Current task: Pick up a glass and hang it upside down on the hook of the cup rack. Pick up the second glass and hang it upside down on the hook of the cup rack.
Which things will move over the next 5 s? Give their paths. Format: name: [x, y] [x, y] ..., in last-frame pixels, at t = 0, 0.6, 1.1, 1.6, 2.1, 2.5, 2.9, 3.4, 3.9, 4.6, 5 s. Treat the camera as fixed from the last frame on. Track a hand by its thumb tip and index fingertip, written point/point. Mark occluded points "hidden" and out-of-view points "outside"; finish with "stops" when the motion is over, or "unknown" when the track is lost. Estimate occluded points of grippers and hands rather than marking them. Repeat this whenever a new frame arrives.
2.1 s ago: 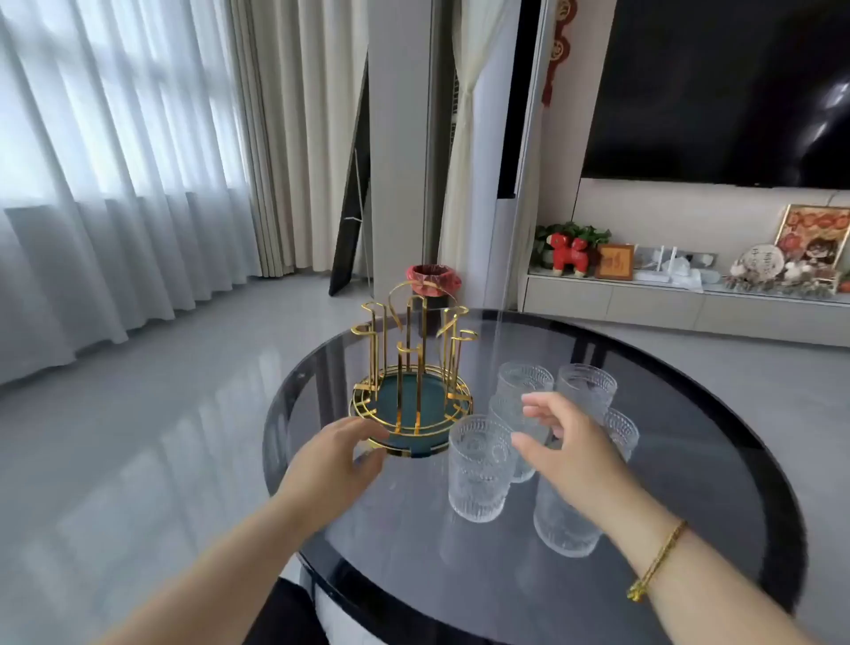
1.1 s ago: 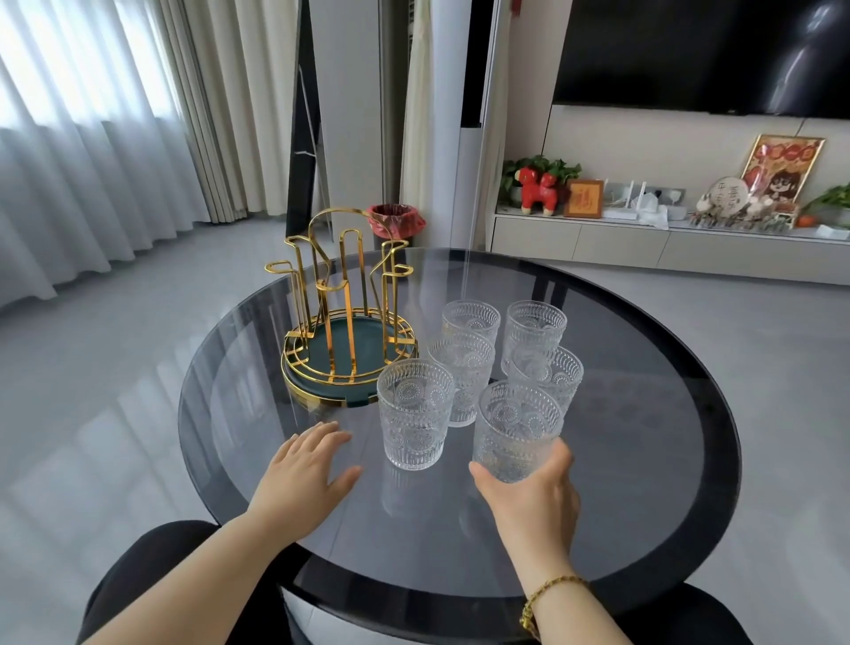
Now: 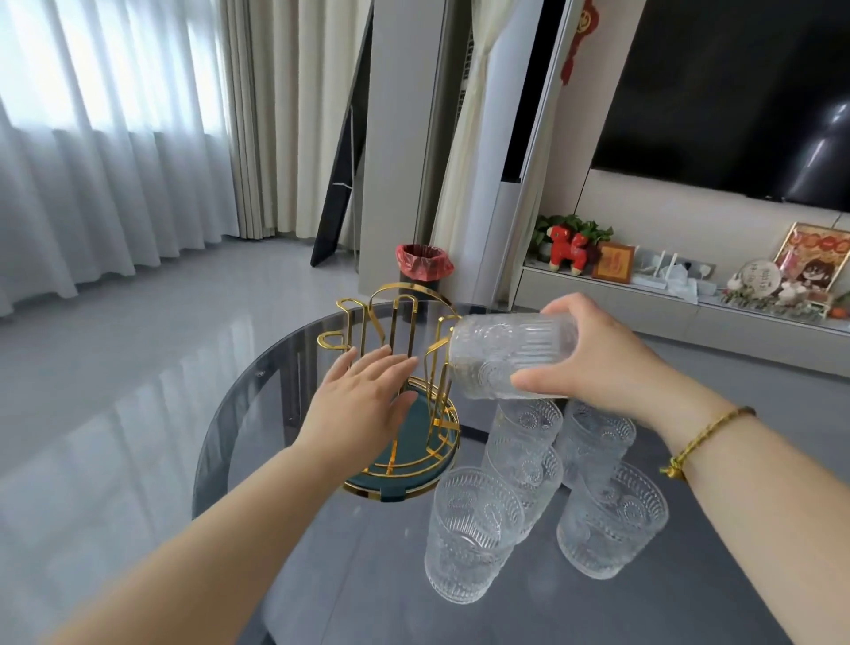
clear ribbed glass: [511, 355] [453, 391] [450, 404] stops
clear ribbed glass: [470, 535] [470, 535] [470, 535] [470, 535] [472, 531] [470, 524] [537, 479] [547, 318] [469, 304] [443, 337] [454, 335]
left hand: [413, 382]/[417, 349] [389, 391]/[402, 367] [415, 398]/[406, 359] [423, 421]/[405, 353] [403, 417]/[401, 362] [397, 412]/[400, 363] [397, 402]/[398, 365] [415, 372]/[406, 337] [413, 378]/[407, 350] stops
right hand: [502, 379]/[530, 311] [436, 389]/[465, 329] [427, 397]/[458, 334] [482, 460]/[537, 386] [422, 586]/[499, 509] [423, 568]/[489, 520] [502, 543]/[541, 463] [539, 324]/[580, 283] [455, 297]/[475, 245] [424, 347]/[433, 300] [441, 335]/[458, 292]

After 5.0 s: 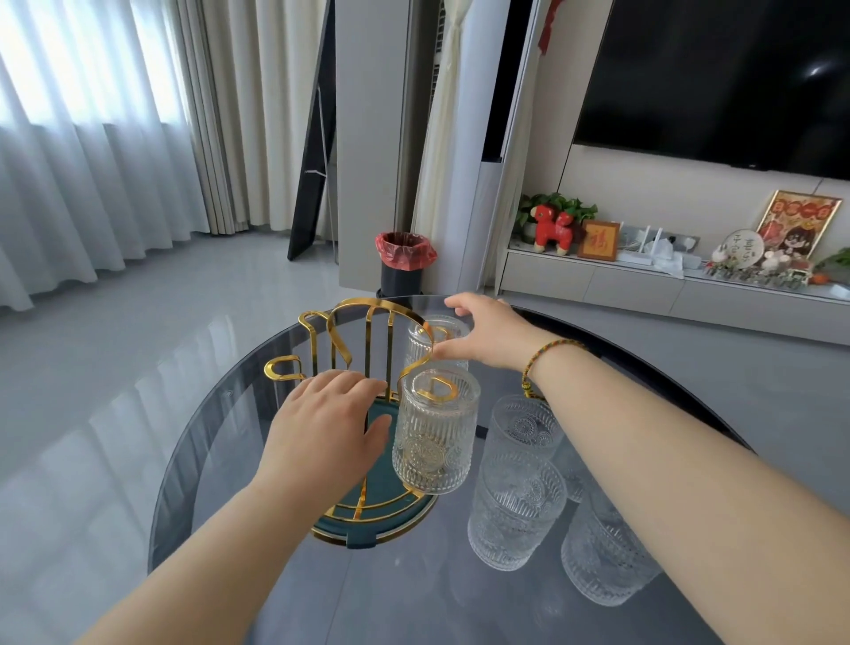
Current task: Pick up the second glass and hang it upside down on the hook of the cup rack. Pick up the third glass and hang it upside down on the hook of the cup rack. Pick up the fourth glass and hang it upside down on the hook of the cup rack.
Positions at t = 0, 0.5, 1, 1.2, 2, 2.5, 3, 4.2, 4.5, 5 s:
clear ribbed glass: [610, 552] [610, 552] [610, 552] [626, 534] [555, 321] [418, 279] [364, 311] [373, 355] stops
left hand: [392, 404]/[386, 369] [383, 423]/[389, 401] [370, 445]/[380, 400] [367, 463]/[375, 417] [349, 392]/[367, 377] [334, 403]/[367, 384] [331, 404]/[366, 371] [337, 422]/[363, 372] [376, 501]/[366, 439] [415, 604]/[396, 589]
right hand: [422, 348]/[439, 296] [624, 494]/[682, 448] [563, 554]/[669, 535] [563, 548]/[651, 535] [519, 344]/[572, 278] [405, 300]/[430, 237] [348, 317]/[369, 252] [442, 329]/[457, 281] [545, 487]/[589, 437] [470, 553]/[539, 484]

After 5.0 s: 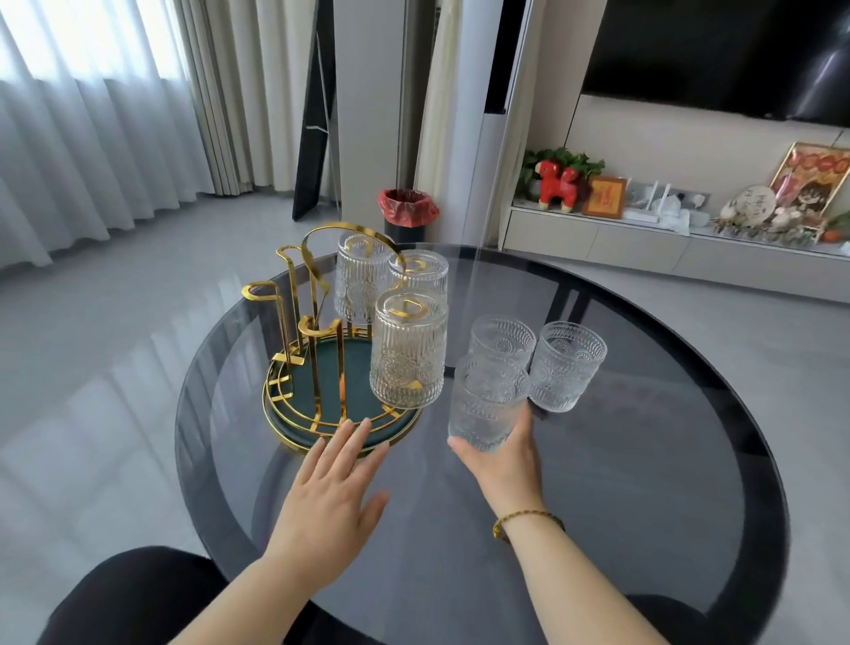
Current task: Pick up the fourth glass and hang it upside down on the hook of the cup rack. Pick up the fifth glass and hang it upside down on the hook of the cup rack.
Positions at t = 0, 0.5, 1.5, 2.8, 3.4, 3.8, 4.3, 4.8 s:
clear ribbed glass: [486, 402] [493, 403] [317, 287] [320, 360] stops
clear ribbed glass: [564, 366] [564, 366] [564, 366] [564, 366] [564, 366] [563, 362] [564, 361] [549, 280]
left hand: [392, 462]/[381, 464] [391, 477]/[386, 415] [276, 423]/[272, 377] [274, 424]/[272, 386] [396, 533]/[413, 493] [440, 495]/[432, 472] [441, 484]/[448, 437] [391, 508]/[401, 486]
right hand: [445, 439]/[510, 389] [458, 440]/[504, 391] [311, 297]/[321, 205] [298, 354]/[293, 279] [546, 371]/[583, 343] [525, 392]/[592, 368] [533, 387]/[582, 367] [528, 342]/[571, 254]

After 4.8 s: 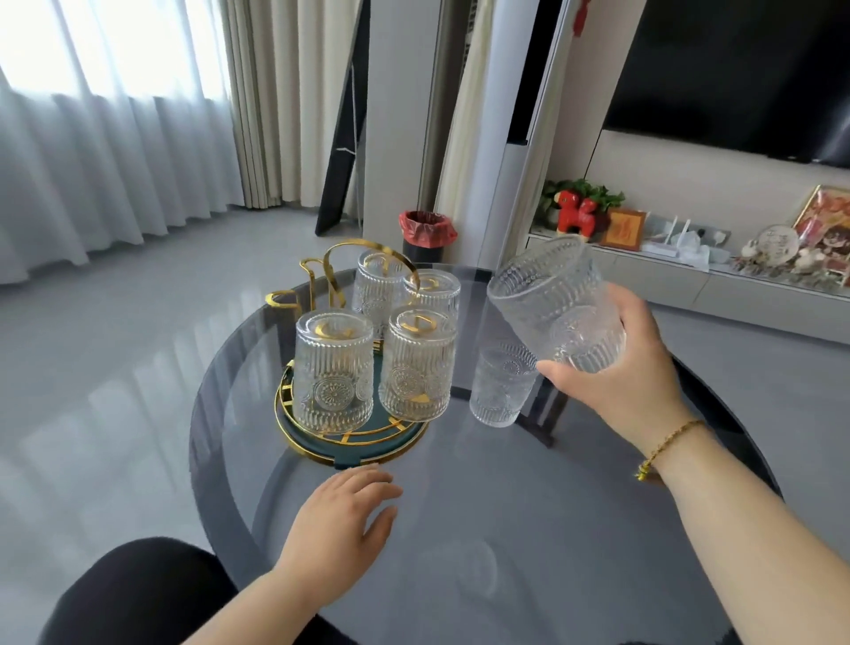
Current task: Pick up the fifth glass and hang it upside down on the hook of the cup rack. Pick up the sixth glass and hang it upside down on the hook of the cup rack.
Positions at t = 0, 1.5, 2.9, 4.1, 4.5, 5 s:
clear ribbed glass: [558, 306] [265, 298] [284, 334] stops
clear ribbed glass: [503, 382] [503, 382] [503, 382] [509, 380] [540, 278] [354, 175]
left hand: [392, 519]/[403, 498] [298, 444]/[285, 397] [369, 551]/[377, 502] [384, 548]/[398, 504] [319, 491]/[330, 488] [292, 445]/[276, 386]
right hand: [534, 363]/[579, 282] [248, 302]/[252, 230] [508, 346]/[525, 319] [478, 406]/[525, 385] [517, 324]/[563, 263] [356, 217]/[373, 135]

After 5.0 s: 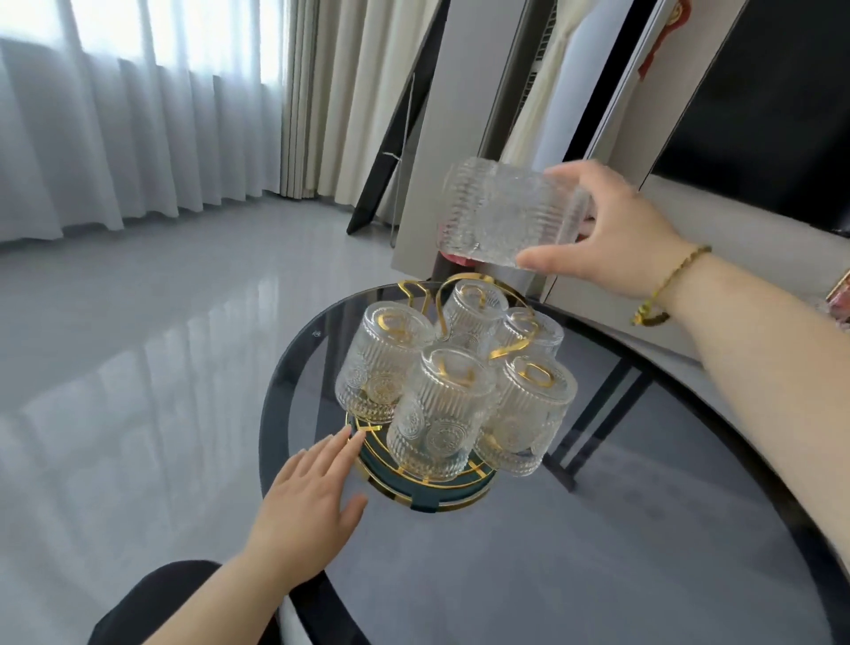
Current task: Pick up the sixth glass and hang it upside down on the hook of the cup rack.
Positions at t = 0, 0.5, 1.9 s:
clear ribbed glass: [513, 215] [437, 229] [402, 298]
right hand: [509, 260]/[531, 175] [430, 228]/[436, 167] [394, 291]/[405, 256]

